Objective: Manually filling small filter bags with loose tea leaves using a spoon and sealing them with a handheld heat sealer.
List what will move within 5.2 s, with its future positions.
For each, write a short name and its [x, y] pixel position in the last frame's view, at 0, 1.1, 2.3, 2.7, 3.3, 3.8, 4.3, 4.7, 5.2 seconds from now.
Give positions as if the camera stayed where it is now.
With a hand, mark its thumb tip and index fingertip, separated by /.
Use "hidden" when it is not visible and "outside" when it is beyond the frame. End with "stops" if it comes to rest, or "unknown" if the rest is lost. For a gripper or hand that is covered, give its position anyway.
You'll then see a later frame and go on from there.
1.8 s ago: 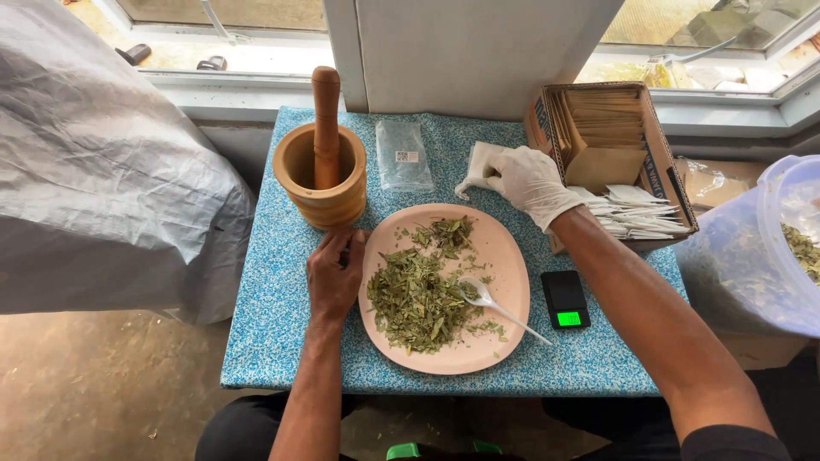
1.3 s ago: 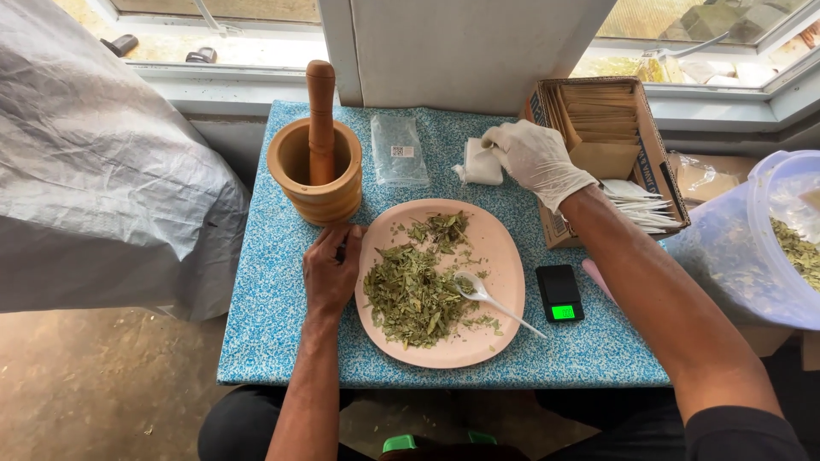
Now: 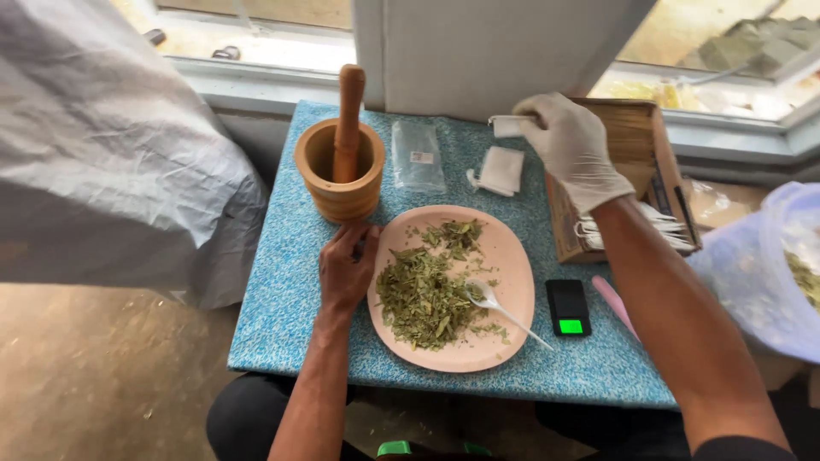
small white filter bag: [510, 125] [443, 276] [441, 275] [432, 270] [384, 241] [390, 247] [404, 265] [409, 269] [423, 277]
white plastic spoon: [497, 306] [497, 306] [497, 306] [497, 306] [492, 303] [495, 278] [485, 277] [478, 276] [494, 264]
left hand: [369, 225]/[379, 225] [440, 273]/[425, 249] [451, 294]/[451, 259] [442, 285]/[446, 257] [400, 250]/[393, 222] [406, 257]/[398, 225] [420, 275]/[418, 243] [424, 280]/[424, 244] [436, 290]/[440, 251]
right hand: [514, 119]/[518, 110] [452, 279]/[457, 267] [466, 272]/[456, 272] [454, 270]/[443, 256] [496, 319]/[512, 304] [510, 274]/[518, 282] [501, 267]/[506, 271] [490, 276]/[489, 270] [506, 260]/[508, 258]

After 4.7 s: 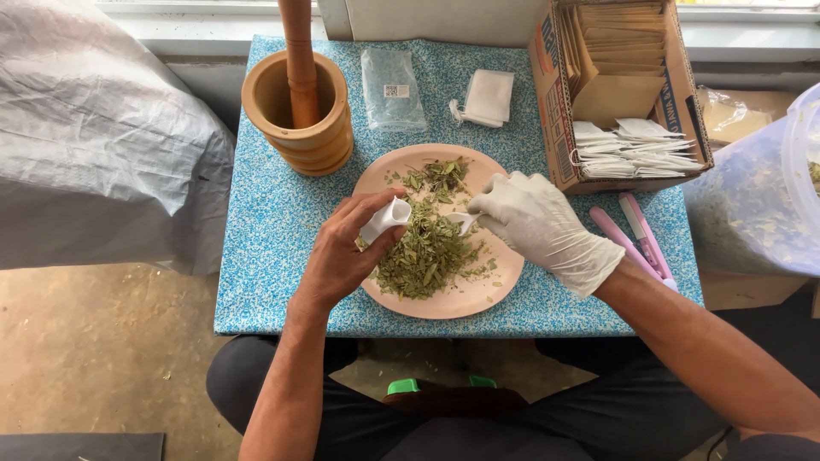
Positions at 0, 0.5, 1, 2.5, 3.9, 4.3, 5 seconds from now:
small white filter bag: [386, 220] [401, 228] [409, 238] [422, 249] [380, 216] [345, 203] [365, 216]
white plastic spoon: [466, 220] [479, 208] [458, 213] hidden [462, 201] [472, 212] [452, 239]
left hand: [404, 230]/[400, 191] [417, 240]/[417, 197] [426, 254]/[425, 205] [437, 269]/[430, 216] [397, 240]/[381, 193] [374, 222]/[348, 167] [381, 236]/[362, 181]
right hand: [480, 218]/[479, 212] [494, 201]/[496, 198] [477, 199]/[475, 200] [445, 207]/[455, 211] [492, 162]/[513, 177] [505, 190]/[501, 198] [479, 224]/[468, 224]

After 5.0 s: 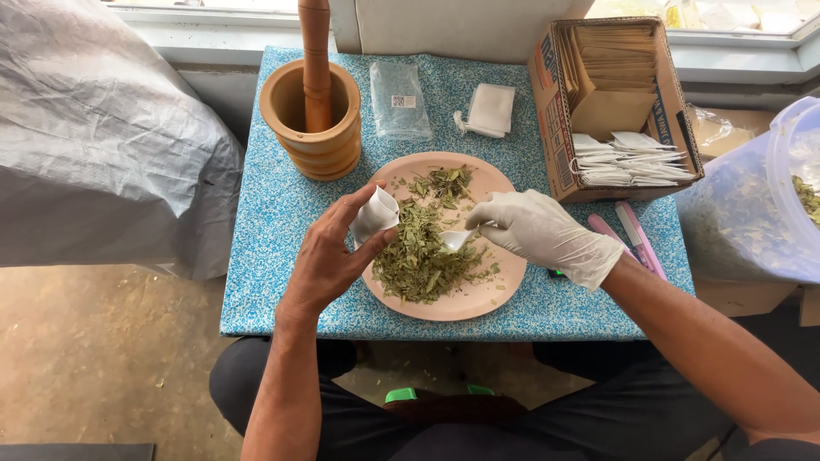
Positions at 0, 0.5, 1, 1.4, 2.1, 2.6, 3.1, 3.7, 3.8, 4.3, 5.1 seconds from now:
small white filter bag: [375, 216] [394, 227] [416, 240] [416, 238] [369, 199] [397, 211] [413, 223] [425, 240] [427, 238] [431, 240] [411, 214]
white plastic spoon: [463, 237] [475, 212] [457, 212] [476, 230] [500, 251] [478, 236] [486, 221] [474, 211] [470, 215] [450, 226] [479, 232]
left hand: [390, 236]/[374, 183] [411, 247]/[401, 195] [430, 262]/[426, 210] [429, 259]/[423, 209] [387, 225]/[380, 178] [410, 244]/[406, 194] [422, 253]/[413, 200] [438, 262]/[435, 205] [440, 263]/[435, 206] [437, 264]/[434, 211] [427, 240]/[402, 186]
right hand: [483, 228]/[473, 228] [499, 205]/[489, 205] [479, 195]/[478, 200] [465, 195]/[461, 214] [516, 234]/[528, 241] [498, 230]/[496, 227] [509, 215]/[503, 213] [506, 198]/[496, 200] [497, 198]/[495, 202] [490, 189]/[487, 220] [505, 239]/[500, 226]

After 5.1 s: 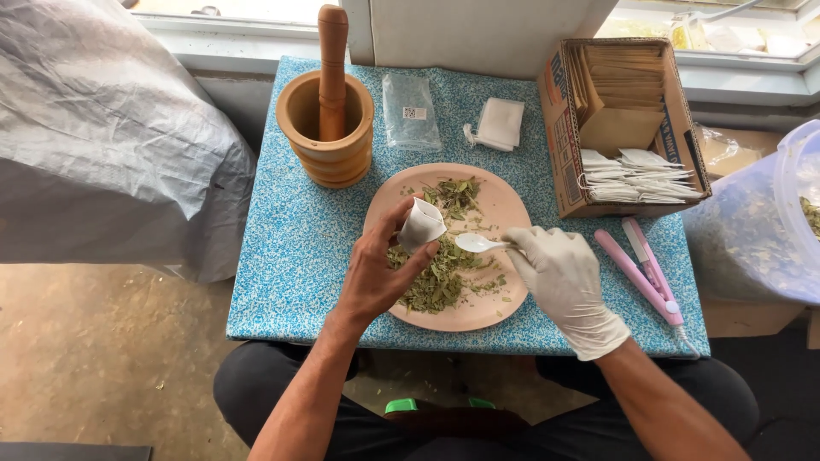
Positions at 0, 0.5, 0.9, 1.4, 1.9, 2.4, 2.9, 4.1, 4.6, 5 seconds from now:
small white filter bag: [420, 224] [436, 233] [459, 225] [449, 225] [459, 234] [581, 240] [566, 248] stops
left hand: [435, 250]/[412, 196] [452, 254]/[427, 200] [444, 250]/[444, 220] [424, 235]/[428, 227] [439, 246]/[439, 238] [357, 209]/[357, 184] [365, 210]/[368, 190] [364, 240]/[359, 211] [361, 232]/[347, 209] [356, 225]/[340, 202]
right hand: [511, 251]/[507, 239] [452, 269]/[457, 238] [484, 207]/[474, 200] [463, 222]/[462, 213] [471, 235]/[469, 225] [606, 239]/[596, 227] [647, 241]/[642, 229] [612, 248]/[600, 238] [601, 248]/[590, 241] [601, 247]/[592, 240]

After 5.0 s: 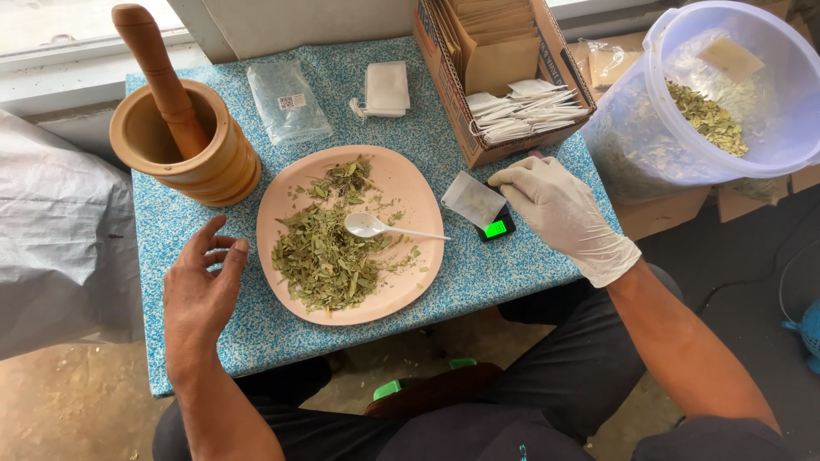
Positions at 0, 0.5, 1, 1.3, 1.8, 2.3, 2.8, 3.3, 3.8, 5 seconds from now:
small white filter bag: [473, 199] [458, 199] [474, 176] [435, 196] [347, 217] [346, 216] [326, 217] [333, 218] [341, 223] [320, 223]
white plastic spoon: [386, 228] [386, 228] [386, 228] [386, 228] [386, 228] [386, 228] [382, 226] [396, 177] [387, 196] [399, 202]
left hand: [244, 239]/[223, 219] [238, 236]/[216, 218] [222, 228]/[205, 204] [320, 241]/[333, 222] [323, 238]/[329, 216] [325, 235]/[331, 216] [300, 224]/[312, 212] [311, 231]/[314, 210] [319, 236]/[319, 216] [288, 240]/[294, 216]
right hand: [505, 188]/[495, 184] [458, 230]/[459, 182] [485, 178]/[479, 159] [438, 183]/[436, 172] [359, 218]/[358, 205] [367, 213]/[362, 205] [406, 242]/[406, 217] [433, 181]/[424, 173] [428, 187]/[418, 189] [433, 203]/[421, 197]

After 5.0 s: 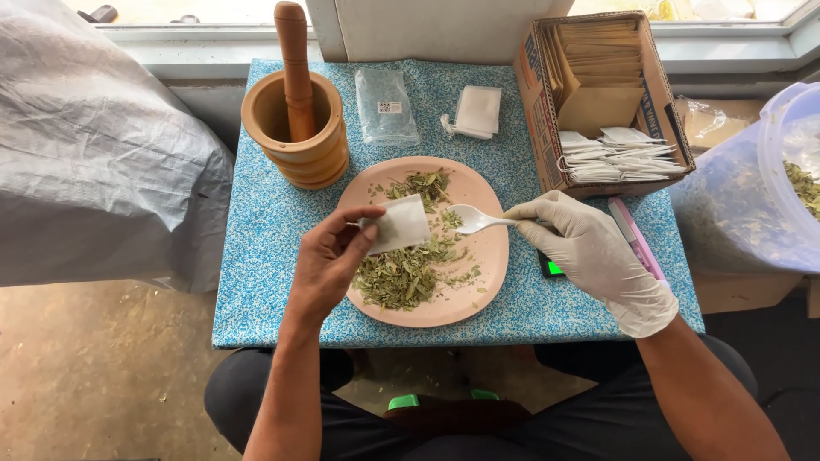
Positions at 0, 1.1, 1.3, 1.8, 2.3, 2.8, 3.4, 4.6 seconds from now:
small white filter bag: [398, 224] [534, 224] [566, 229] [564, 236] [564, 236] [564, 236] [563, 234] [560, 230]
white plastic spoon: [484, 220] [474, 254] stops
left hand: [369, 233]/[379, 212] [386, 234]/[388, 198] [338, 221]/[334, 187] [324, 215]/[317, 188] [314, 211]/[308, 185] [314, 210]/[307, 184] [313, 213]/[308, 187] [309, 214]/[303, 189]
right hand: [515, 228]/[504, 220] [561, 223]/[558, 190] [590, 229]/[587, 204] [652, 220]/[652, 202] [632, 259]/[656, 239] [639, 244]/[634, 242] [597, 236]/[600, 200] [604, 230]/[597, 212]

